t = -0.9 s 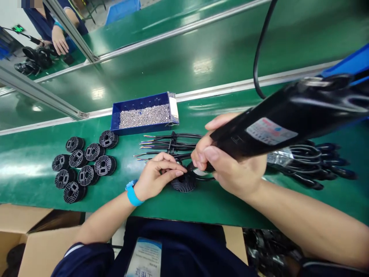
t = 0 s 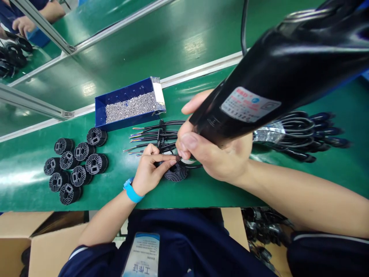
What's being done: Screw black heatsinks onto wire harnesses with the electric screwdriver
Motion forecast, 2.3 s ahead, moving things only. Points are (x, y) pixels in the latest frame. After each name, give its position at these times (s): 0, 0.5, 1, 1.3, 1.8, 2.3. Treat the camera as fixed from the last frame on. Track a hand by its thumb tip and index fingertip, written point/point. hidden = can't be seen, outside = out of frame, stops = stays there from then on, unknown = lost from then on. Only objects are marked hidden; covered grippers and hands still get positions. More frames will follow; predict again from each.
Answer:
black electric screwdriver: (262, 91) (270, 101) (260, 107) (217, 122) (174, 150) (171, 157)
left hand: (176, 161)/(178, 155) (174, 161)/(177, 158) (180, 165)/(178, 159) (185, 189)/(176, 167) (185, 188)/(184, 171) (185, 187)/(186, 170)
right hand: (180, 135)/(187, 115) (190, 135)/(199, 107) (174, 140)/(187, 134) (169, 143)/(178, 121) (153, 157)/(159, 138) (150, 161)/(161, 143)

